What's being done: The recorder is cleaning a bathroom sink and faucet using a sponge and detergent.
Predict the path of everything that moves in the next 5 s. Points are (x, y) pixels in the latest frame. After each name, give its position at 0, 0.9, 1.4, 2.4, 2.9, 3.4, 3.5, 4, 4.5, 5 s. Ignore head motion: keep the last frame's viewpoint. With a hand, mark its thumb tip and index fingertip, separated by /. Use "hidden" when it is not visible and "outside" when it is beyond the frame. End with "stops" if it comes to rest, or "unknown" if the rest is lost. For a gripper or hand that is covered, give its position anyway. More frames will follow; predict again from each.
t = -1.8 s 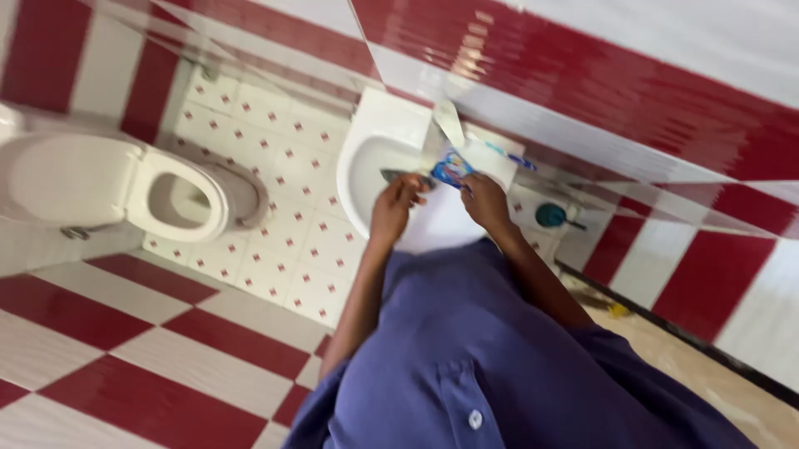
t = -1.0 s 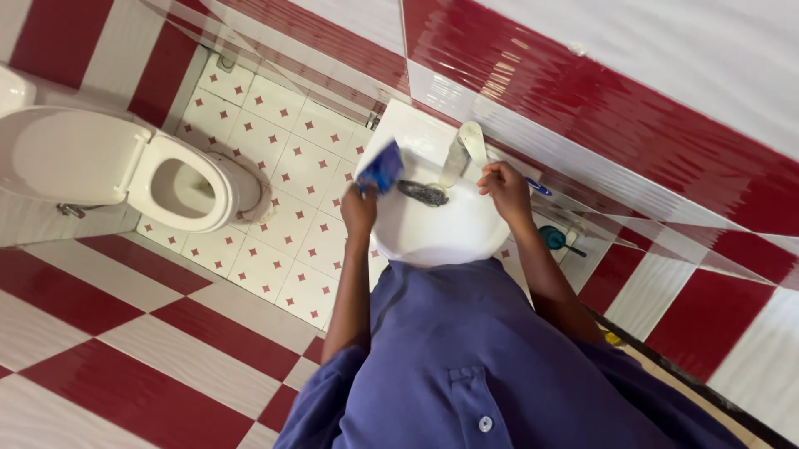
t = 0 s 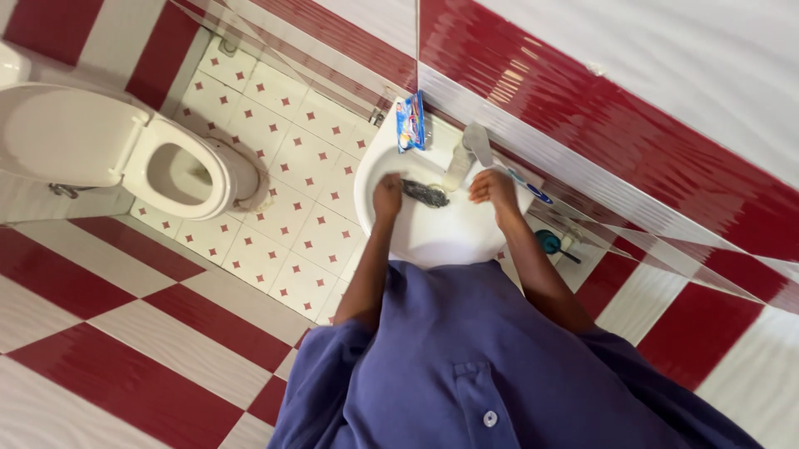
blue detergent packet: (411, 121) (411, 121) (411, 121) (411, 121) (411, 121) (393, 116) (392, 117) (379, 126) (312, 114) (334, 85)
dark steel wool scrubber: (426, 193) (429, 177) (444, 188) (430, 199) stops
green mesh scrubbing cloth: hidden hidden hidden hidden hidden hidden hidden (353, 96) (353, 96) (378, 103)
metal faucet lever: (477, 142) (477, 142) (477, 142) (477, 142) (449, 140) (549, 195) stops
left hand: (398, 179)/(397, 175) (400, 220)/(396, 209) (397, 217)/(395, 211) (422, 184)/(425, 171) (398, 165)/(378, 140) (393, 146)/(389, 123) (395, 154)/(388, 121) (391, 151)/(386, 139) (325, 156)/(318, 144) (319, 134)/(328, 120)
right hand: (486, 173)/(476, 179) (434, 196)/(438, 180) (444, 188)/(447, 177) (472, 196)/(469, 185) (463, 183)/(454, 157) (456, 213)/(454, 204) (444, 206)/(442, 203) (414, 209)/(415, 203) (374, 177)/(374, 174) (368, 142)/(374, 139)

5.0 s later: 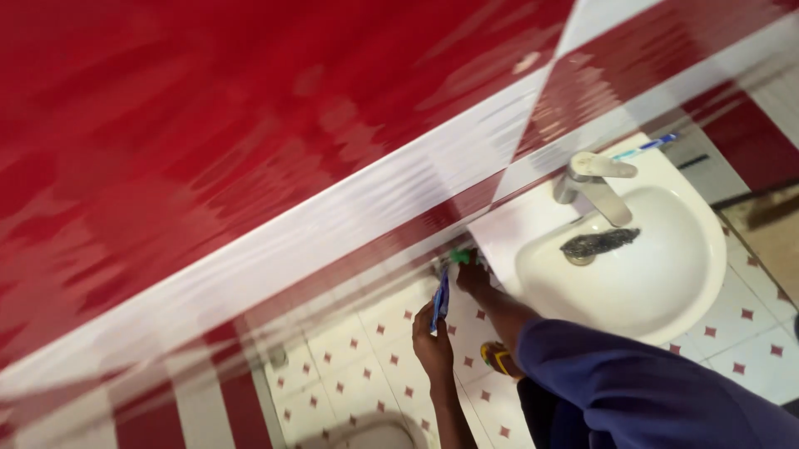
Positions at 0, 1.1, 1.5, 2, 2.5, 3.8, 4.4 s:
blue detergent packet: (441, 301) (483, 333) (604, 346) (714, 296) (720, 268) (701, 259) (745, 288)
green mesh scrubbing cloth: (461, 257) (555, 293) (690, 304) (757, 292) hidden outside outside
left hand: (438, 321)/(433, 304) (462, 350)/(456, 345) (535, 340)/(531, 324) (625, 275)/(613, 271) (635, 250)/(635, 255) (628, 246)/(629, 255) (658, 268)/(654, 279)
right hand: (455, 269)/(455, 261) (523, 264)/(515, 261) (602, 268)/(596, 260) (632, 282)/(625, 274) (656, 265)/(648, 261) (687, 218)/(681, 220) (710, 198)/(705, 202)

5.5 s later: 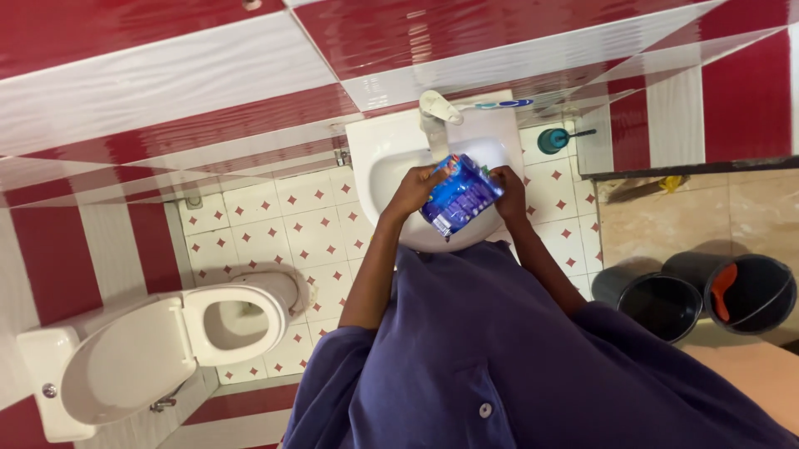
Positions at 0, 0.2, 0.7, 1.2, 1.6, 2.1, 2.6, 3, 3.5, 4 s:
blue detergent packet: (459, 195) (454, 199) (423, 222) (443, 227) (482, 213) (426, 201) (403, 173) (358, 187) (306, 186) (307, 175)
green mesh scrubbing cloth: (477, 171) (476, 171) (446, 187) (475, 174) (515, 161) (485, 169) (457, 205) (443, 196) (411, 196) (411, 199)
left hand: (447, 170)/(448, 183) (441, 177)/(440, 192) (418, 202)/(420, 213) (443, 212)/(443, 224) (478, 198)/(475, 213) (414, 188)/(417, 197) (400, 160)/(403, 171) (368, 197)/(365, 208) (327, 199)/(325, 202) (327, 192)/(326, 196)
right hand: (491, 177)/(492, 175) (486, 175)/(484, 174) (451, 183)/(451, 181) (491, 160)/(492, 158) (539, 149)/(538, 149) (502, 153)/(502, 151) (462, 189)/(463, 186) (446, 180)/(446, 177) (412, 179)/(412, 176) (413, 182)/(414, 180)

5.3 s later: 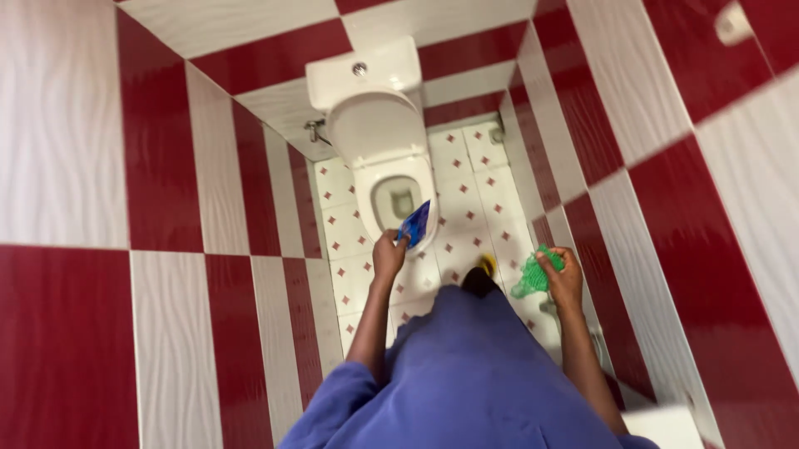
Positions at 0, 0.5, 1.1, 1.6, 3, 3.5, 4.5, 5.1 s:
blue detergent packet: (415, 224) (418, 186) (499, 189) outside stops
dark steel wool scrubber: (651, 336) (651, 336) (651, 336) (651, 336) (651, 336) (548, 425) (554, 430) (557, 428)
green mesh scrubbing cloth: (537, 272) (496, 254) (479, 265) (459, 231) (508, 361) (520, 370) (561, 401) (569, 428)
metal faucet lever: (778, 352) (778, 352) (778, 352) (778, 352) (778, 352) (778, 352) (605, 408) (605, 402)
left hand: (408, 236)/(401, 235) (407, 196)/(404, 196) (476, 193)/(470, 168) (452, 242)/(459, 219) (510, 357)/(513, 351) (528, 366)/(528, 360) (583, 402)/(585, 398) (588, 432)/(601, 429)
right hand: (541, 253)/(547, 252) (502, 246)/(507, 245) (488, 261)/(492, 260) (465, 227)/(467, 224) (510, 385)/(511, 383) (509, 386)/(517, 389) (545, 380)/(541, 372) (551, 374)/(550, 367)

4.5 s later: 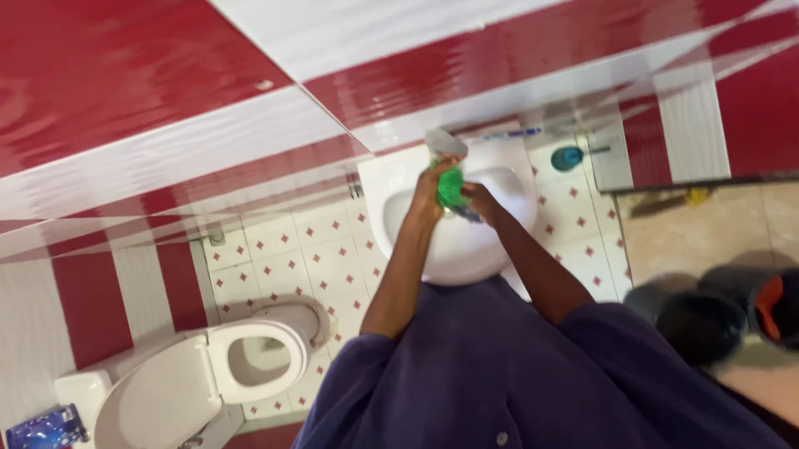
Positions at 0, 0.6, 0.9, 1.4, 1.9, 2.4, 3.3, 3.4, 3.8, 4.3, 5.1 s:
dark steel wool scrubber: (467, 212) (469, 205) (453, 218) (429, 239) (425, 208) (409, 195) (383, 242) (380, 224) (367, 153) (374, 146) (402, 199)
green mesh scrubbing cloth: (451, 187) (458, 197) (462, 195) (390, 250) (379, 262) (378, 253) (421, 218) stops
metal faucet lever: (446, 142) (438, 141) (421, 139) stops
left hand: (452, 161)/(454, 155) (467, 172)/(465, 153) (468, 178)/(467, 151) (383, 238)/(376, 235) (371, 252)/(369, 247) (374, 249)/(370, 241) (353, 221)/(343, 211) (342, 216)/(327, 213) (337, 207)/(327, 207) (340, 199)/(330, 201) (338, 213)/(326, 213)
right hand: (454, 188)/(448, 190) (447, 181)/(444, 178) (451, 183)/(453, 176) (423, 245)/(415, 222) (417, 222)/(416, 210) (402, 211)/(407, 194) (397, 250)/(389, 240) (376, 214)/(368, 203) (376, 177)/(366, 162) (388, 179)/(370, 157) (417, 209)/(411, 197)

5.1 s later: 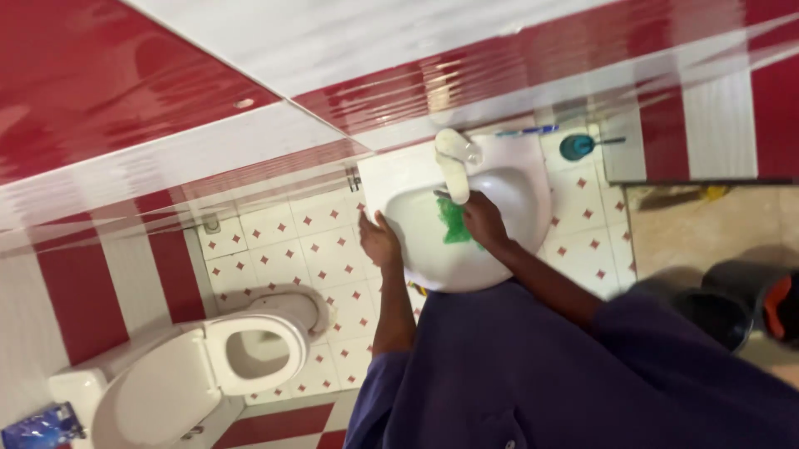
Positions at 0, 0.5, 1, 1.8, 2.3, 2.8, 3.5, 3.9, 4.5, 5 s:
dark steel wool scrubber: (446, 196) (486, 208) (486, 202) (480, 172) (447, 175) (470, 189) (460, 165) (456, 177) (465, 178) (456, 168)
metal faucet lever: (457, 146) (471, 142) (463, 136) (453, 127) (453, 127) (454, 136) (449, 137) (449, 135) (459, 146) (447, 146)
left hand: (377, 212)/(362, 213) (479, 163)/(472, 135) (480, 156)/(487, 143) (435, 175)/(445, 168) (424, 161)/(445, 153) (459, 155)/(443, 133) (446, 159)/(437, 136) (445, 156)/(435, 132) (453, 163)/(447, 141) (440, 162)/(439, 147)
right hand: (460, 206)/(453, 193) (478, 195)/(470, 186) (473, 190)/(467, 187) (491, 178)/(488, 167) (459, 187)/(453, 171) (475, 197)/(473, 192) (470, 175)/(454, 167) (469, 183)/(451, 176) (477, 182)/(461, 176) (462, 177)/(448, 172)

